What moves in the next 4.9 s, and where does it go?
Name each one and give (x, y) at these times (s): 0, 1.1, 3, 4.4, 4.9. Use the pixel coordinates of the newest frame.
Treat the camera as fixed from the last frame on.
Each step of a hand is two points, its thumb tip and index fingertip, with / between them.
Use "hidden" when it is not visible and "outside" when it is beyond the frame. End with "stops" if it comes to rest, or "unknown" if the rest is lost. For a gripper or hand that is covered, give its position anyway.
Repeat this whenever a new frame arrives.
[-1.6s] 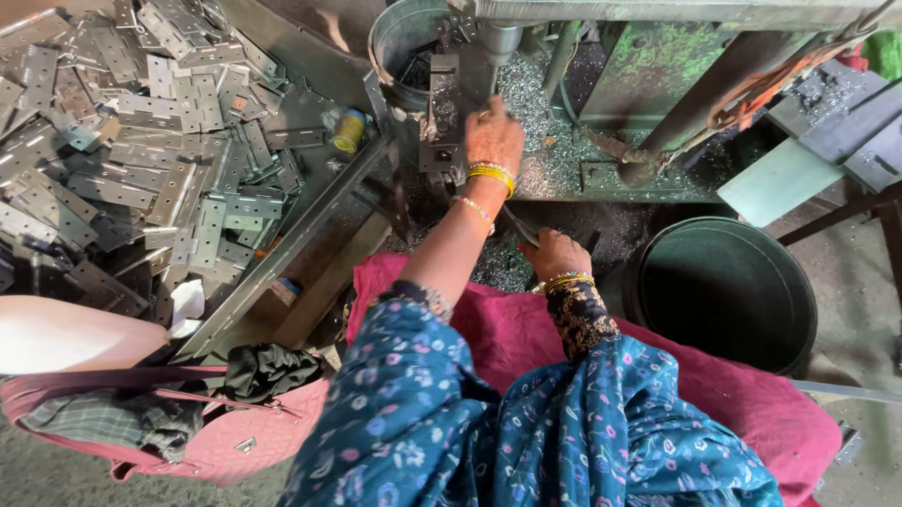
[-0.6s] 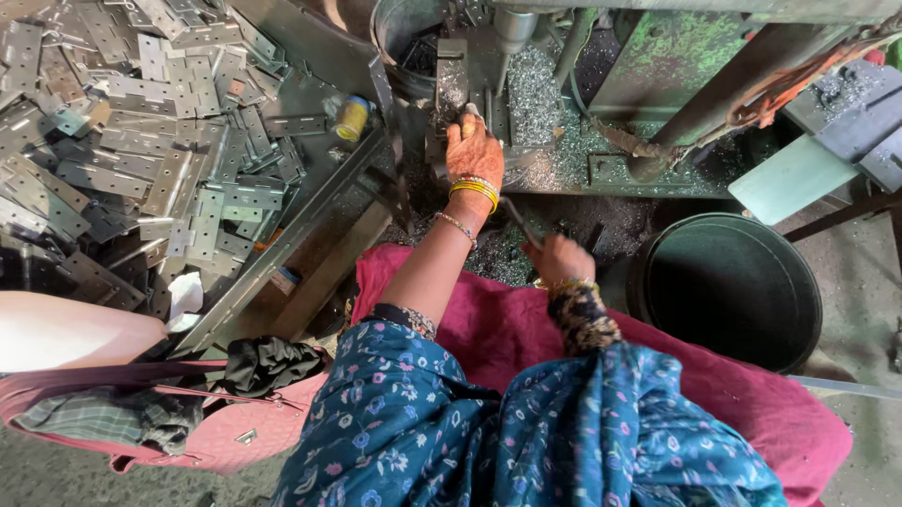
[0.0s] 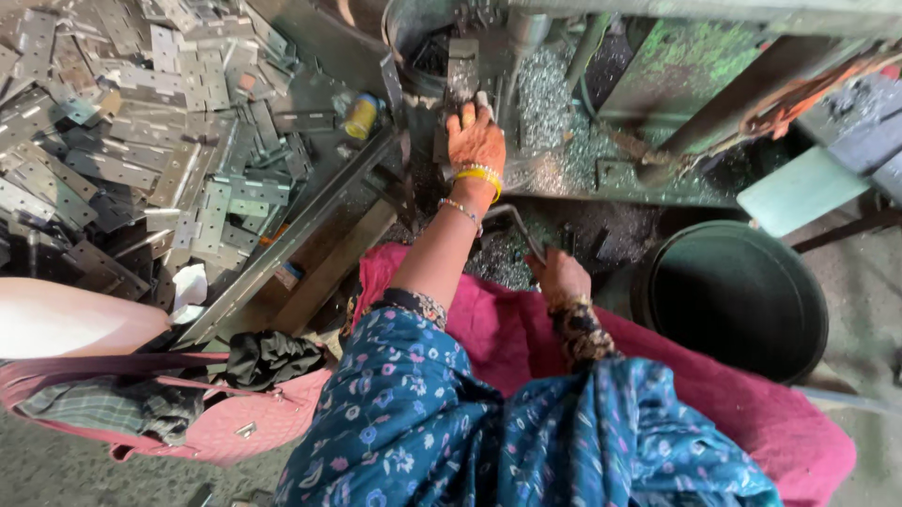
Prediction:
bent metal lever handle: (524, 234) (527, 229) (542, 188) (517, 209) (542, 222)
left hand: (498, 134)/(492, 131) (485, 135)/(482, 118) (730, 439)/(753, 439) unknown
right hand: (525, 256)/(545, 262) (537, 257)/(554, 258) outside (534, 254)/(539, 222) (549, 278)/(589, 243)

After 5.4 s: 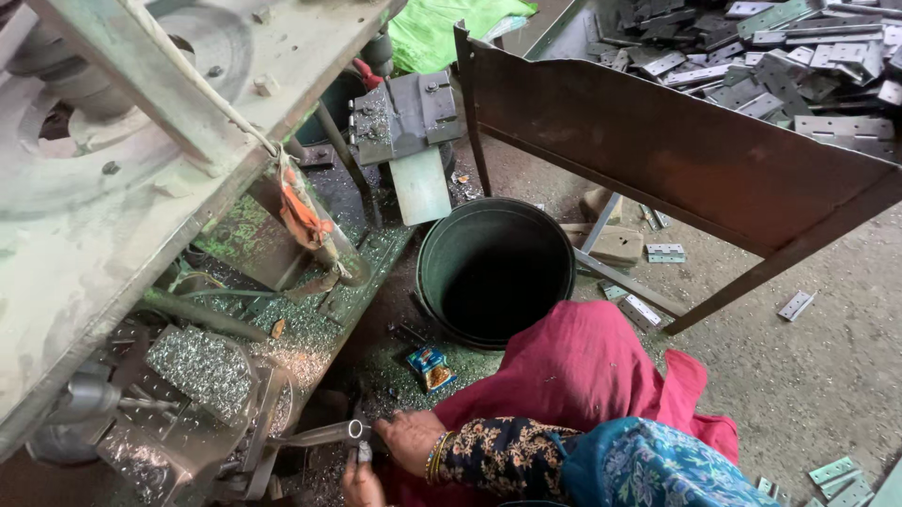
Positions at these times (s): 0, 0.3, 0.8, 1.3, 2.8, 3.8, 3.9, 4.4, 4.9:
bent metal lever handle: (317, 435) (317, 435) (317, 435) (278, 415) (345, 395) (358, 406) (356, 403) (312, 414) (320, 409)
steel hinge: (365, 442) (372, 431) (381, 411) (194, 426) (172, 415) (151, 412) (148, 414) (226, 446) (193, 425)
left hand: (364, 436)/(364, 427) (352, 433)/(354, 423) (385, 442)/(370, 419) (240, 454)/(226, 433) (211, 409)/(190, 404) (193, 398)/(176, 392) (193, 397)/(175, 392) (257, 446)/(231, 435) (240, 416)/(220, 421)
right hand: (393, 445)/(383, 426) (381, 447)/(370, 421) (390, 414)/(387, 406) (295, 422)/(282, 398) (383, 398)/(383, 388) (385, 401)/(388, 394) (392, 407)/(392, 398) (325, 428)/(328, 405) (334, 424)/(337, 400)

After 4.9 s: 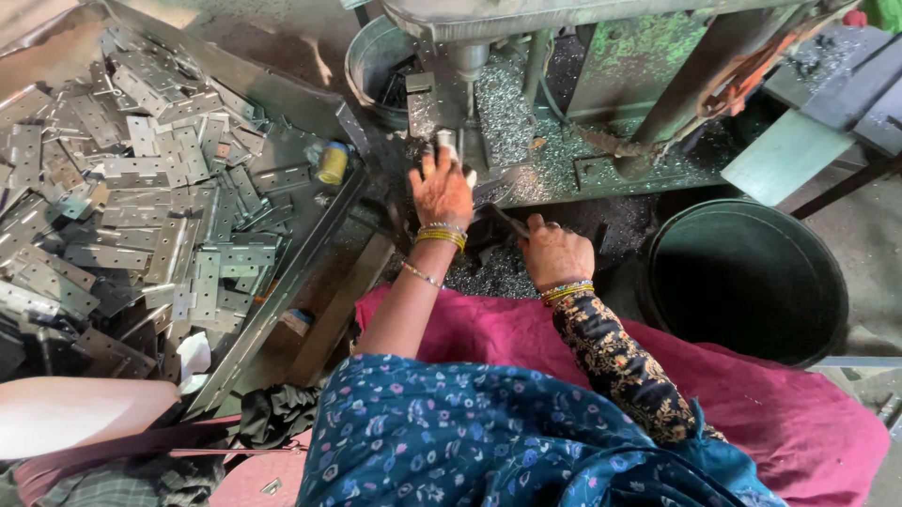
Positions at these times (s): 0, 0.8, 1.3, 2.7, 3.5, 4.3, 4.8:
bent metal lever handle: (510, 223) (512, 244) (514, 245) (512, 249) (521, 242) (528, 231) (519, 235)
steel hinge: (445, 142) (439, 130) (433, 117) (432, 122) (427, 132) hidden hidden
steel hinge: (282, 179) (282, 179) (282, 179) (282, 179) (282, 179) (293, 162) (433, 204)
left hand: (472, 169)/(457, 158) (466, 152)/(455, 136) (462, 140)/(453, 129) (460, 153)/(450, 136) (432, 166)/(428, 144) (302, 161)/(304, 163) (422, 201)/(427, 185)
right hand: (521, 242)/(538, 231) (527, 273)/(542, 264) (528, 269)/(543, 259) (519, 276)/(536, 272) (538, 272)/(553, 263) (547, 259)/(552, 234) (532, 261)/(539, 230)

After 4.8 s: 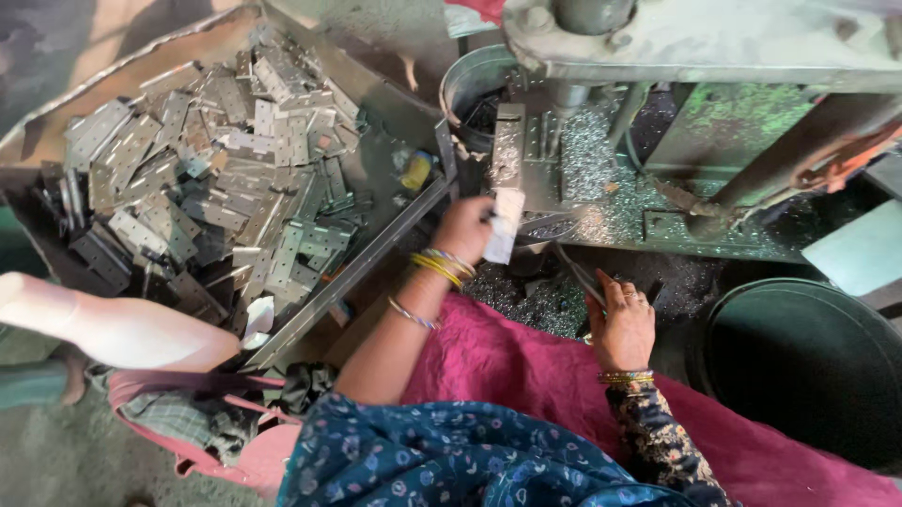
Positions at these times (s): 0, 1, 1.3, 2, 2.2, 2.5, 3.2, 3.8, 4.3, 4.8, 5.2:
bent metal lever handle: (578, 272) (571, 273) (568, 267) (566, 284) (568, 281) (566, 285) (569, 271) (566, 286) (564, 266) stops
steel hinge: (503, 225) (528, 177) (517, 172) (515, 165) (515, 166) (515, 154) (514, 150) (518, 138) (523, 181) (537, 167) (526, 161)
left hand: (490, 221)/(498, 207) (545, 204)/(527, 179) (538, 197)/(529, 179) (545, 194)/(530, 177) (541, 196)/(529, 182) (543, 186)/(531, 170) (538, 179)/(530, 163) (541, 163)/(533, 145) (537, 218)/(526, 192) (549, 184)/(537, 180) (550, 192)/(538, 191)
right hand: (587, 300)/(600, 271) (595, 301)/(601, 281) (573, 296)/(596, 294) (567, 306)/(587, 314) (569, 303)/(590, 311) (565, 311)/(585, 317) (571, 301)/(594, 310) (566, 313)/(584, 320) (566, 291)/(591, 288) (572, 298)/(591, 288) (571, 298)/(593, 296)

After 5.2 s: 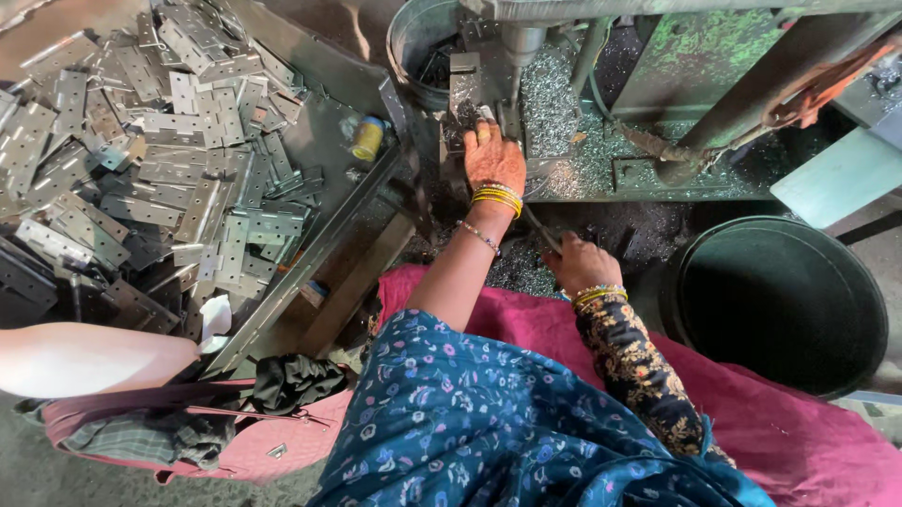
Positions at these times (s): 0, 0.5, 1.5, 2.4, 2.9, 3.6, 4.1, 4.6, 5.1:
steel hinge: (486, 117) (479, 115) (468, 87) hidden hidden hidden hidden hidden hidden
steel hinge: hidden hidden hidden hidden (285, 144) (343, 157) (485, 142) (479, 130) (476, 109)
left hand: (515, 147)/(503, 148) (505, 144)/(494, 133) (500, 118)/(490, 106) (286, 166)/(279, 155) (292, 175)/(291, 158) (341, 168)/(345, 152) (513, 175)/(502, 145) (508, 156)/(490, 132) (502, 138)/(493, 123)
right hand: (545, 257)/(567, 253) (544, 260)/(565, 263) (545, 263)/(565, 265) (568, 242)/(580, 232) (566, 247)/(578, 234) (566, 246)/(578, 234) (558, 252)/(574, 239) (541, 270)/(561, 272) (545, 264)/(566, 266)

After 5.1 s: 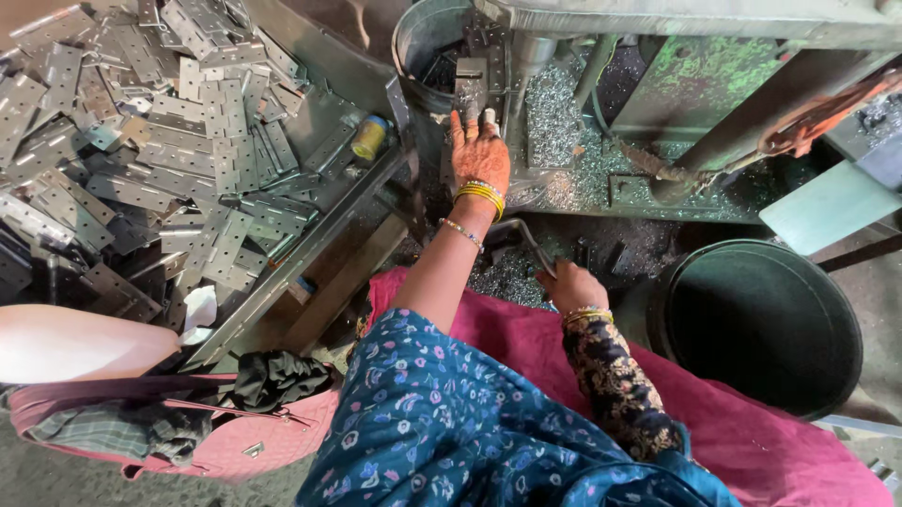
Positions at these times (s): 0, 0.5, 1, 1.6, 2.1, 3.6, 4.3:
steel hinge: (478, 115) (478, 102) (475, 97) (485, 152) (485, 124) (472, 109) (460, 96)
left hand: (502, 146)/(493, 130) (498, 129)/(491, 109) (498, 121)/(493, 98) (508, 196)/(493, 161) (510, 152)/(501, 143) (497, 140)/(490, 119) (484, 132)/(484, 110)
right hand: (537, 273)/(558, 276) (537, 268)/(558, 270) (536, 267)/(556, 267) (531, 257)/(553, 254) (539, 261)/(558, 261) (530, 281)/(548, 284) (529, 263)/(550, 265)

